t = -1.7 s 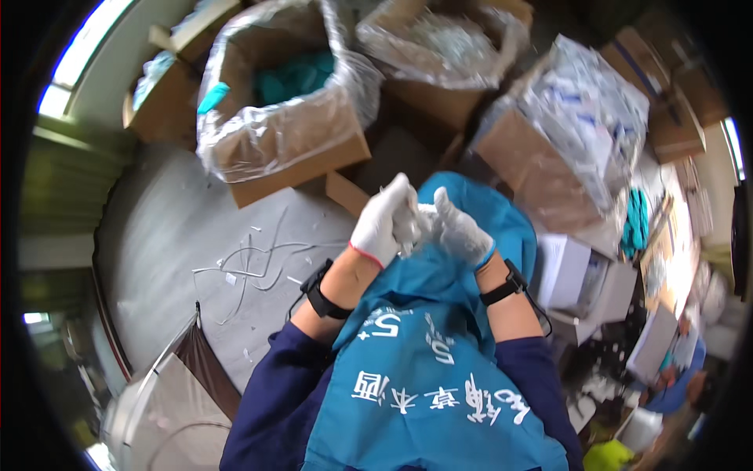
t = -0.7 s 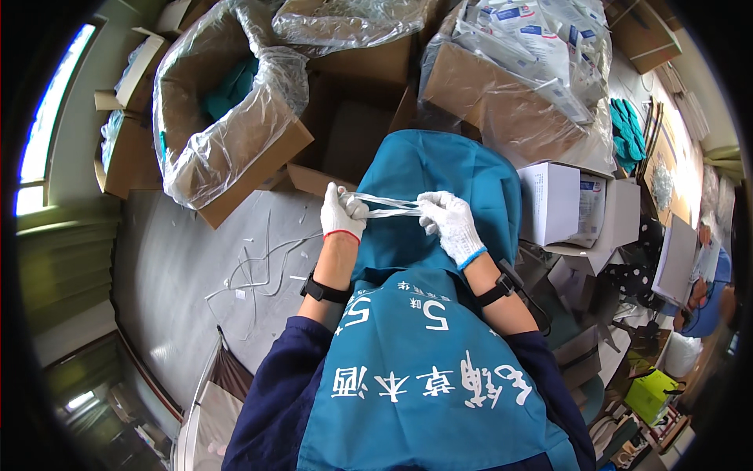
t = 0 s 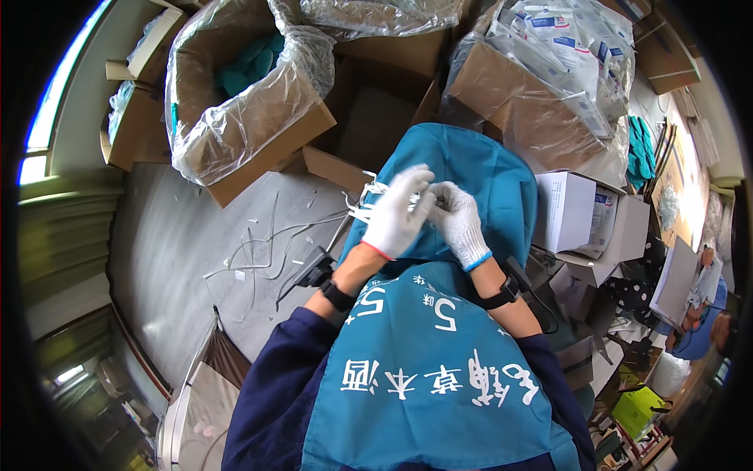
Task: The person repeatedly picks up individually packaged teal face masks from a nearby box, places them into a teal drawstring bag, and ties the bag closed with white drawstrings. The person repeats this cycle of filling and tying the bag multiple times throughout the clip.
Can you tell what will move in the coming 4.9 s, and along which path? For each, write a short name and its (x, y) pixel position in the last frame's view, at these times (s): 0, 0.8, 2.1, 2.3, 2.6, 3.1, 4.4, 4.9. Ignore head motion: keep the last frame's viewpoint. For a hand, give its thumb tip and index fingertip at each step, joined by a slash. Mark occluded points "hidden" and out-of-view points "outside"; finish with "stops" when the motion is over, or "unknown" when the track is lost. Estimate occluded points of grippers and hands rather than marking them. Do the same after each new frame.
bundle of white elastic straps: (374, 203) (388, 195) (401, 181) (408, 194) (409, 195) (413, 193) (416, 190) (407, 179)
left hand: (420, 194)/(420, 181) (420, 196)/(416, 207) (415, 168)/(415, 193) (408, 161)/(431, 194) (424, 173)/(443, 197) (446, 194)/(440, 208) (444, 196)/(429, 205) (422, 178)/(408, 186)
right hand: (429, 202)/(426, 195) (430, 202)/(430, 210) (483, 239)/(476, 244) (464, 222)/(456, 229) (443, 214)/(448, 206) (456, 206)/(452, 206) (452, 204)/(452, 204) (415, 199)/(410, 208)

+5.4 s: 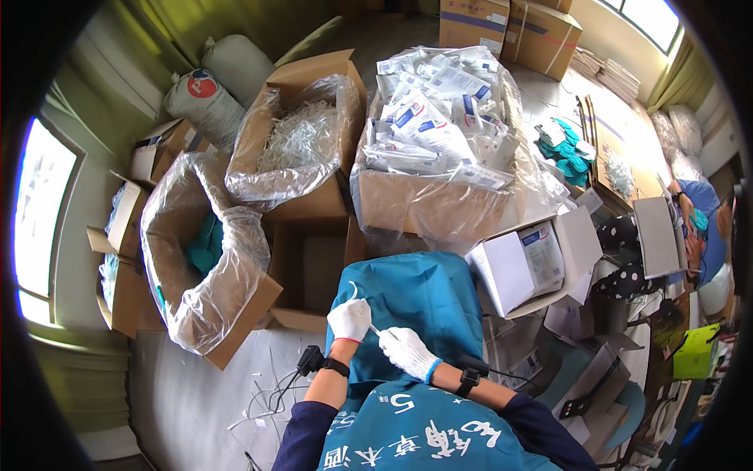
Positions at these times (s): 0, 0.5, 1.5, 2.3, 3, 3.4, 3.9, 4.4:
bundle of white elastic straps: (358, 309) (368, 313) (364, 300) (341, 315) (288, 121) hidden hidden hidden
left hand: (365, 300)/(362, 310) (373, 304)/(373, 311) (364, 295)/(368, 309) (347, 327)/(344, 316) (266, 137)/(242, 123) (344, 273)/(342, 268) (382, 302)/(386, 289) (462, 298)/(460, 277)
right hand: (381, 334)/(383, 347) (398, 342)/(400, 353) (464, 340)/(458, 346) (432, 305)/(422, 306) (452, 315)/(441, 317) (449, 316)/(438, 320) (534, 273)/(545, 264) (492, 285)/(505, 276)

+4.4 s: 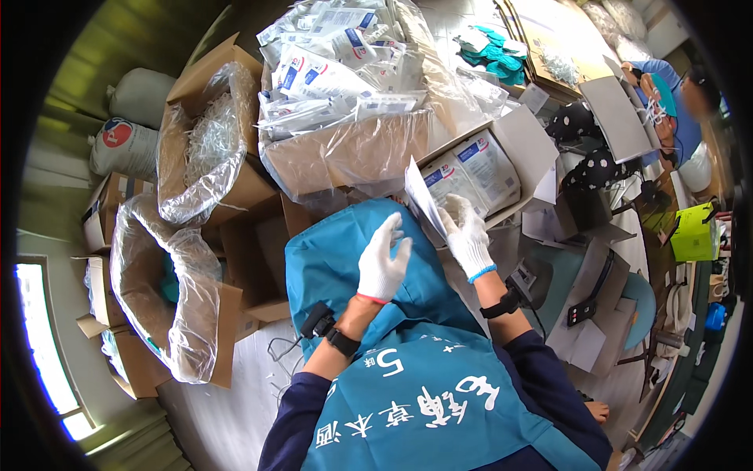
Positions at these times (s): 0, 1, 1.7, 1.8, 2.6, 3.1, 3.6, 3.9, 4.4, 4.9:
white and blue plastic mask packet: (448, 188) (448, 188) (452, 197) (452, 196) (401, 226) (371, 303) (369, 307) (369, 311) (357, 308) (357, 330)
left hand: (406, 239)/(397, 217) (428, 196)/(417, 205) (419, 193)/(418, 205) (420, 192)/(420, 206) (400, 237)/(394, 222) (374, 300)/(368, 272) (367, 293)/(366, 273) (374, 285)/(375, 278) (360, 297)/(357, 298) (347, 325)/(349, 325)
right hand: (438, 213)/(451, 199) (428, 223)/(431, 217) (446, 187)/(459, 179) (456, 183)/(463, 182) (432, 218)/(432, 207) (394, 272)/(394, 258) (383, 267)/(386, 263) (374, 274)/(380, 270) (355, 271)/(363, 271) (354, 258)/(355, 272)

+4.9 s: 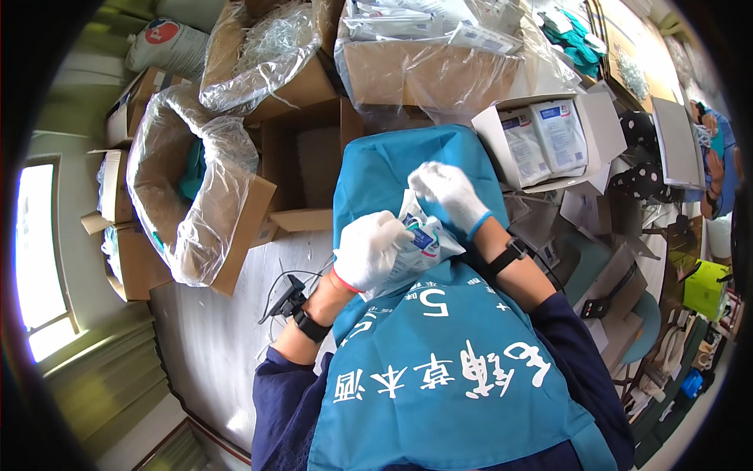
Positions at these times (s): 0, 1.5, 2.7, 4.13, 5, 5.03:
white and blue plastic mask packet: (412, 245) (399, 197) (429, 206) outside outside outside
stack of teal face masks: hidden (383, 152) (361, 263) (343, 220) (365, 170) (366, 168)
left hand: (400, 239)/(403, 238) (351, 193)/(361, 187) (395, 209)/(395, 201) (324, 227)/(328, 220) (343, 191)/(346, 181) (341, 186)/(344, 176)
right hand: (419, 171)/(415, 187) (447, 208)/(425, 195) (464, 211)/(461, 202) outside outside outside

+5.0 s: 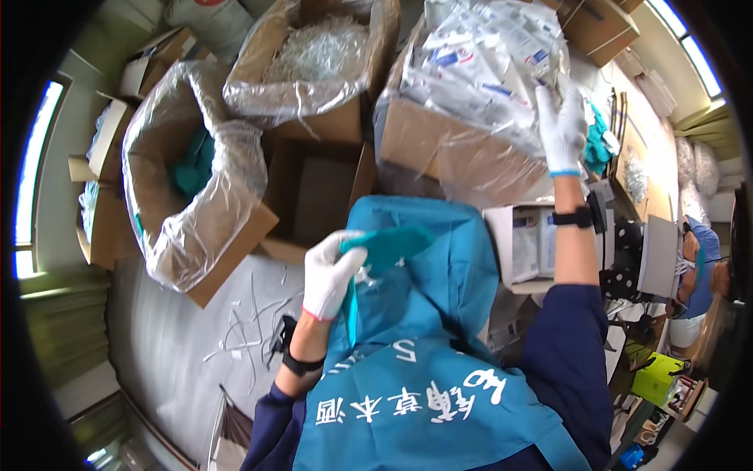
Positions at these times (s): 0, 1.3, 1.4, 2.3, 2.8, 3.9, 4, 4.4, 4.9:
stack of teal face masks: (388, 247) (431, 225) (441, 221) (405, 194) (401, 206) (420, 234) (402, 236) (366, 227) (401, 306)
bundle of white elastic straps: hidden (407, 284) (414, 280) (422, 278) (441, 280) (438, 288) (438, 275) (410, 293) (428, 227)
left hand: (360, 259)/(364, 248) (369, 240)/(383, 270) (376, 247)/(388, 271) (396, 222)/(397, 208) (426, 227)/(423, 219) (362, 246)/(388, 245) (361, 229)/(377, 225) (355, 210)/(351, 225) (401, 297)/(392, 302)
right hand: (538, 94)/(555, 85) (454, 259)/(451, 249) (472, 251)/(465, 241) (434, 277)/(420, 249) (476, 215)/(461, 220) (443, 241)/(440, 226) (429, 245)/(427, 233) (408, 268)/(401, 283) (451, 191)/(436, 197)

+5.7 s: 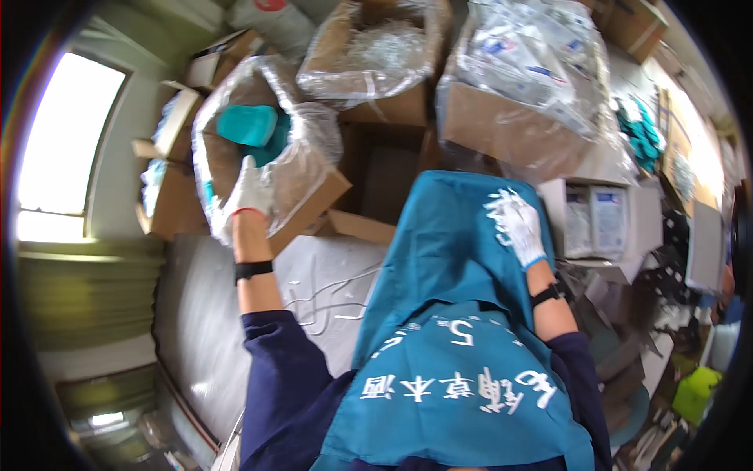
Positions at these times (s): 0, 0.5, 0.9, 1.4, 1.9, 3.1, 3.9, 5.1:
bundle of white elastic straps: (504, 214) (538, 219) (538, 227) (528, 224) (514, 239) (471, 324) (542, 239) (541, 232)
left hand: (243, 190)/(251, 174) (497, 241)/(508, 206) (502, 221)/(500, 238) (514, 238)/(505, 252) (480, 250)/(467, 263) (415, 334)/(412, 334) (489, 238)/(495, 253) (523, 260)/(521, 259)
right hand: (505, 199)/(495, 207) (554, 191)/(544, 200) (549, 199)/(539, 210) (535, 206)/(527, 211) (583, 202)/(584, 200) (463, 342)/(468, 352) (571, 192)/(578, 225) (576, 187)/(572, 207)

